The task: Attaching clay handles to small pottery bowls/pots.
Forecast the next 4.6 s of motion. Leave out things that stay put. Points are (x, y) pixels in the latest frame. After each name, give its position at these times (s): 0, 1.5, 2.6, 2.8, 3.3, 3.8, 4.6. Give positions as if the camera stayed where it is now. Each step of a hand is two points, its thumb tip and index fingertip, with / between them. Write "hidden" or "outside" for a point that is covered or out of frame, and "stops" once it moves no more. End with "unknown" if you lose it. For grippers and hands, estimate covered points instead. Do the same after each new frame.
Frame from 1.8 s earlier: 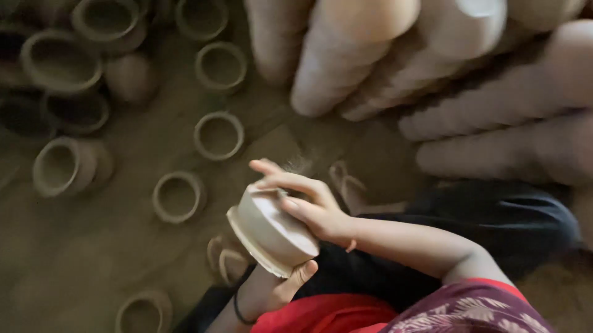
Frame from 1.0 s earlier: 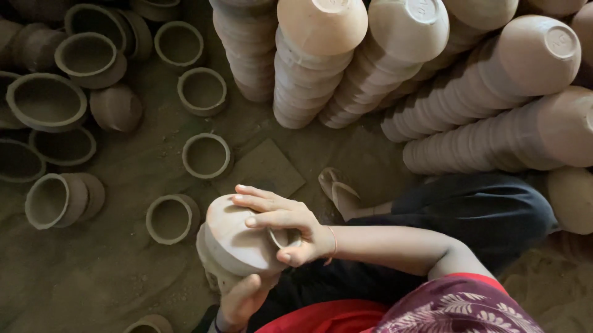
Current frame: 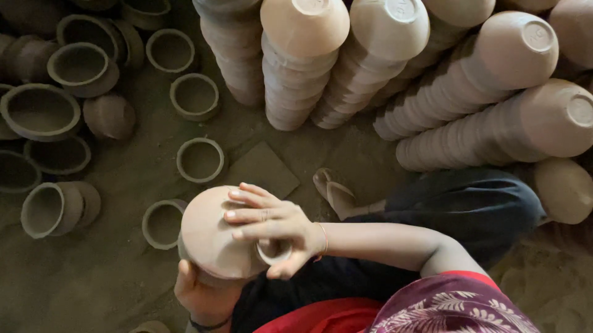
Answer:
small clay pot: (221, 233) (240, 240) (244, 216) (236, 218) (229, 228) (235, 222) (239, 219)
small ring-shaped scraping tool: (274, 249) (272, 225) (255, 163) (263, 160) (272, 245) (266, 230) (271, 242)
left hand: (188, 263)/(221, 218) (275, 276)/(266, 242) (191, 219)/(211, 203) (179, 221)/(204, 200) (178, 228)/(203, 205) (192, 225)/(216, 202) (198, 224)/(222, 206)
right hand: (277, 273)/(242, 225) (268, 251)/(233, 218) (258, 168)/(241, 157) (263, 164)/(251, 141) (262, 260)/(245, 236) (256, 258)/(238, 225) (255, 269)/(247, 230)

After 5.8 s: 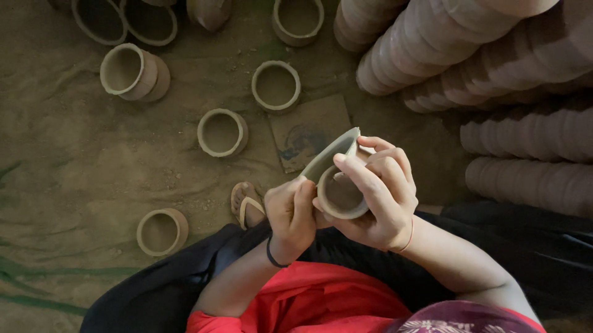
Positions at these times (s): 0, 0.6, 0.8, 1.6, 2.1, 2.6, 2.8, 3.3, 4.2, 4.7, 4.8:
small clay pot: (334, 162) (313, 157) (321, 161) (314, 149) (333, 149) (325, 151) (336, 159) (333, 160) (353, 162) (327, 163) (323, 167)
small ring-shaped scraping tool: (344, 191) (357, 203) (356, 204) (352, 185) (346, 180) (348, 193) (357, 192) (360, 193) (376, 187) (387, 183) (378, 153)
left hand: (307, 180)/(313, 199) (269, 162)/(273, 185) (285, 167)/(280, 190) (260, 138)/(280, 155) (284, 144)/(295, 169) (264, 128)/(295, 124) (289, 149)/(316, 156) (294, 151)/(313, 174) (339, 182)/(321, 199) (339, 173)/(330, 184) (330, 167)/(318, 182)
right hand: (313, 198)/(341, 156) (339, 211)/(348, 171) (328, 212)/(351, 167) (330, 191)/(349, 141) (320, 185)/(346, 143) (328, 195)/(355, 167) (325, 210)/(352, 168) (329, 191)/(346, 160) (378, 117)/(370, 127) (359, 196)/(395, 153) (380, 150)/(385, 119)

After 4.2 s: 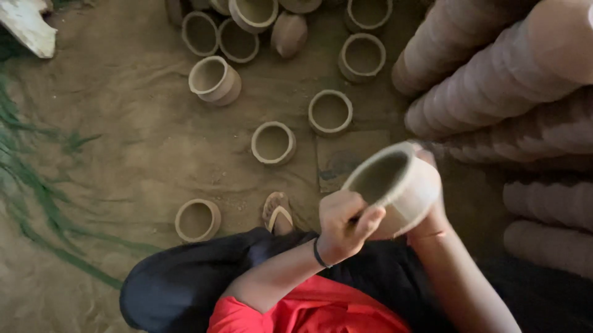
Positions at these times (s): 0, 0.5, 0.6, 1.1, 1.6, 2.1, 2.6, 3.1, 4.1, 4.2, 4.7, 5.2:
small clay pot: (394, 190) (376, 182) (368, 187) (383, 193) (388, 191) (377, 190) (380, 190) (379, 189) (375, 193) (372, 193) (367, 186) (368, 187)
small ring-shaped scraping tool: (420, 210) (432, 207) (422, 183) (412, 193) (400, 205) (387, 217) (393, 226) (389, 219) (397, 239) (396, 235) (392, 221) (388, 211)
left hand: (382, 203)/(360, 216) (384, 194)/(371, 204) (377, 187)/(360, 200) (388, 207)/(370, 193) (391, 212)/(373, 202) (349, 190)/(348, 212) (359, 204)/(359, 211) (356, 196)/(350, 218) (349, 189)/(338, 211) (350, 189)/(342, 211) (356, 190)/(340, 211) (360, 190)/(349, 211)
right hand: (422, 155)/(413, 163) (403, 215)/(444, 182) (425, 181)/(433, 156) (393, 160)/(383, 165) (409, 153)/(400, 156) (362, 212)/(404, 182) (364, 226)/(401, 195) (360, 223)/(395, 188) (372, 239)/(392, 205) (367, 244)/(391, 203) (365, 228)/(390, 190) (370, 218)/(388, 183)

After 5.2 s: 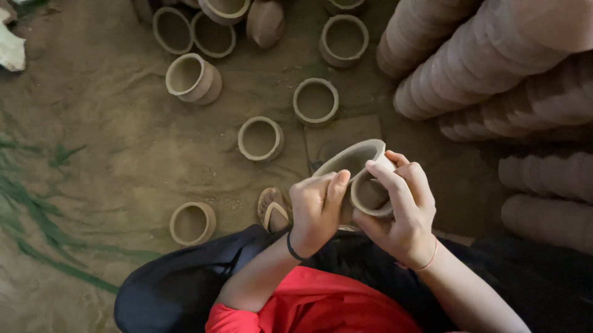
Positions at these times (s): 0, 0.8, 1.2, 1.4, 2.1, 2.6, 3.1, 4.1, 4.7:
small clay pot: (352, 168) (349, 162) (333, 158) (348, 168) (359, 165) (352, 168) (333, 157) (377, 186) (367, 170)
small ring-shaped scraping tool: (373, 192) (357, 194) (363, 214) (361, 209) (405, 137) (398, 205) (364, 217) (399, 152) (420, 158)
left hand: (344, 172)/(337, 195) (304, 148)/(307, 180) (273, 128)/(299, 134) (295, 140)/(315, 159) (349, 186)/(373, 164) (338, 208)/(357, 172) (289, 166)/(341, 149) (384, 248)/(394, 228) (374, 211)/(367, 211)
right hand: (357, 201)/(370, 163) (337, 194)/(361, 160) (341, 214)/(363, 184) (335, 212)/(362, 181) (395, 139)/(399, 121) (378, 206)/(386, 169) (345, 213)/(356, 188) (392, 159)/(392, 144) (393, 154)/(391, 148)

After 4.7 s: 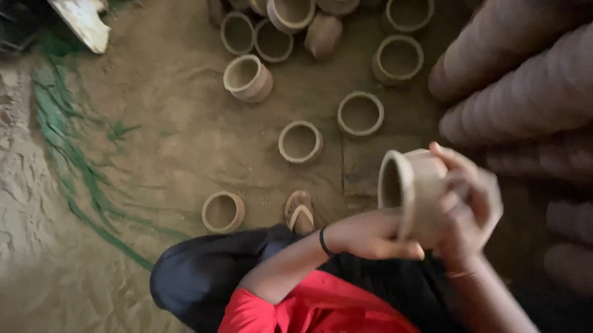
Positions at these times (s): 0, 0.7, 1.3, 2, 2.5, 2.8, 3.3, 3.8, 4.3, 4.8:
small clay pot: (415, 196) (408, 201) (395, 201) (414, 197) (392, 221) (384, 226) (399, 225) (405, 205) (385, 228) (382, 232)
small ring-shaped scraping tool: (477, 192) (502, 195) (477, 193) (500, 203) (452, 226) (422, 225) (463, 222) (469, 216) (438, 224) (411, 231)
left hand: (414, 240)/(404, 240) (378, 189)/(391, 194) (330, 165)/(380, 167) (357, 162)/(372, 163) (368, 188)/(385, 197) (374, 196)/(387, 209) (374, 190)/(390, 201) (382, 167)/(405, 182) (380, 185)/(396, 196) (376, 188)/(389, 199)
right hand: (450, 183)/(447, 177) (515, 212)/(507, 169) (492, 213)/(471, 161) (475, 247)/(476, 182) (427, 240)/(420, 212) (405, 236)/(394, 204) (438, 238)/(426, 209) (447, 227)/(442, 190) (409, 227)/(403, 200) (386, 230)/(379, 206)

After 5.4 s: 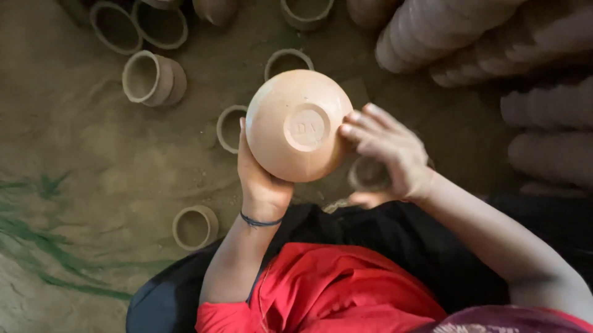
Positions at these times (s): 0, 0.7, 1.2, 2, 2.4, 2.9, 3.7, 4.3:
small clay pot: (299, 126) (328, 137) (329, 142) (345, 161) (330, 160) (332, 184) (330, 165) (319, 145)
small ring-shaped scraping tool: (369, 175) (333, 222) (332, 225) (401, 144) (400, 160) (354, 190) (406, 98) (375, 191)
left hand: (240, 125)/(269, 108) (269, 138)/(305, 123) (255, 141)/(307, 122) (301, 157)/(311, 171) (269, 147)/(303, 135) (310, 164)/(328, 161) (274, 141)/(304, 134) (259, 140)/(286, 119)
right hand: (352, 202)/(361, 143) (328, 248)/(334, 202) (327, 251)/(326, 211) (410, 168)/(387, 108) (379, 171)/(375, 125) (331, 211)/(316, 188) (387, 122)/(385, 79) (346, 223)/(357, 146)

